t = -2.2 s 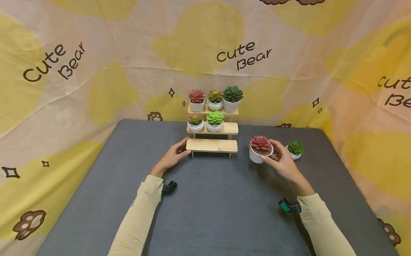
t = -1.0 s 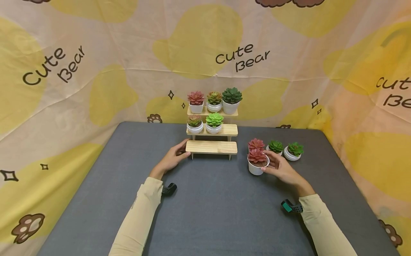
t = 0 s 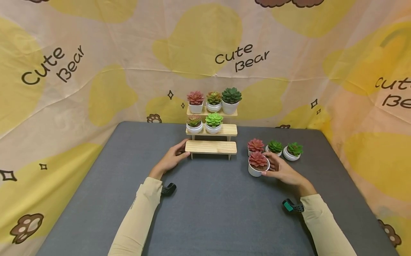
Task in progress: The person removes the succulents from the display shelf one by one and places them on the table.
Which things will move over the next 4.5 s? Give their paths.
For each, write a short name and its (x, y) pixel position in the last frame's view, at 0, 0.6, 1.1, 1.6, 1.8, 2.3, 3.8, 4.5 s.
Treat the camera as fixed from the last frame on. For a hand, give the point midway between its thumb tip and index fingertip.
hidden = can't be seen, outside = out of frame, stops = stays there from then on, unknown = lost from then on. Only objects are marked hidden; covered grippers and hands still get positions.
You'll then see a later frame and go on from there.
right hand: (260, 163) (266, 159) (273, 152) (271, 142) (263, 137) (234, 124) (212, 123) (211, 123)

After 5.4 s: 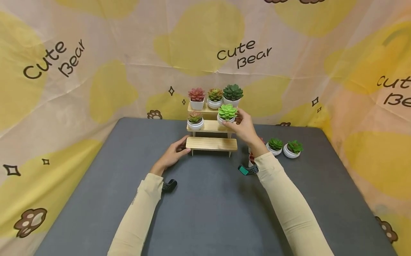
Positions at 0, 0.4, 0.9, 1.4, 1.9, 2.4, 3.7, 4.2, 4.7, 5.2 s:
lime green succulent in ribbed white pot: (227, 114) (231, 117) (238, 125) (249, 132) (265, 139) (281, 147) (285, 160) stops
right hand: (223, 116) (227, 119) (236, 125) (246, 132) (262, 140) (277, 149) (283, 161) stops

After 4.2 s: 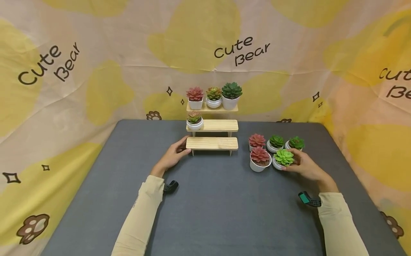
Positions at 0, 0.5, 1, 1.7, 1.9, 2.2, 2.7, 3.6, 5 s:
right hand: (281, 159) (282, 159) (281, 159) (290, 150) (288, 142) (271, 131) (218, 128) (195, 120) (192, 120)

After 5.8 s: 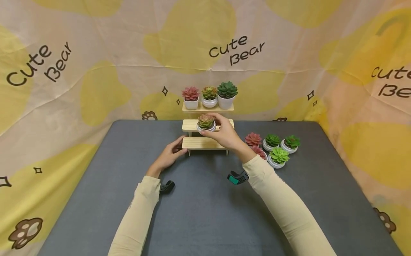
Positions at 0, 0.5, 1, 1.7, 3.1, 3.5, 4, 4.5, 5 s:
brown-green succulent in ribbed white pot: (206, 124) (221, 125) (239, 132) (273, 138) (305, 152) (302, 157) (298, 159) stops
right hand: (200, 123) (215, 125) (234, 131) (269, 137) (302, 151) (298, 157) (293, 159) (293, 159) (297, 156)

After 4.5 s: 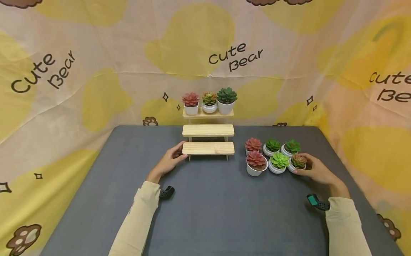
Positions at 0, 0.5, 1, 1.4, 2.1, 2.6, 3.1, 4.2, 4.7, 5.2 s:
right hand: (293, 164) (297, 160) (307, 147) (297, 146) (282, 136) (266, 127) (255, 121) (233, 103) (227, 98) (225, 97)

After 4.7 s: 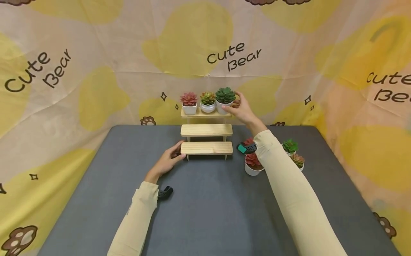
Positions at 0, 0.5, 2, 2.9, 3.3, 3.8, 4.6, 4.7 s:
large dark green succulent in white pot: (225, 100) (224, 100) (234, 102) (246, 112) (251, 120) (254, 130) (263, 157) (264, 159)
right hand: (226, 97) (224, 97) (232, 101) (244, 113) (249, 120) (253, 130) (263, 155) (263, 157)

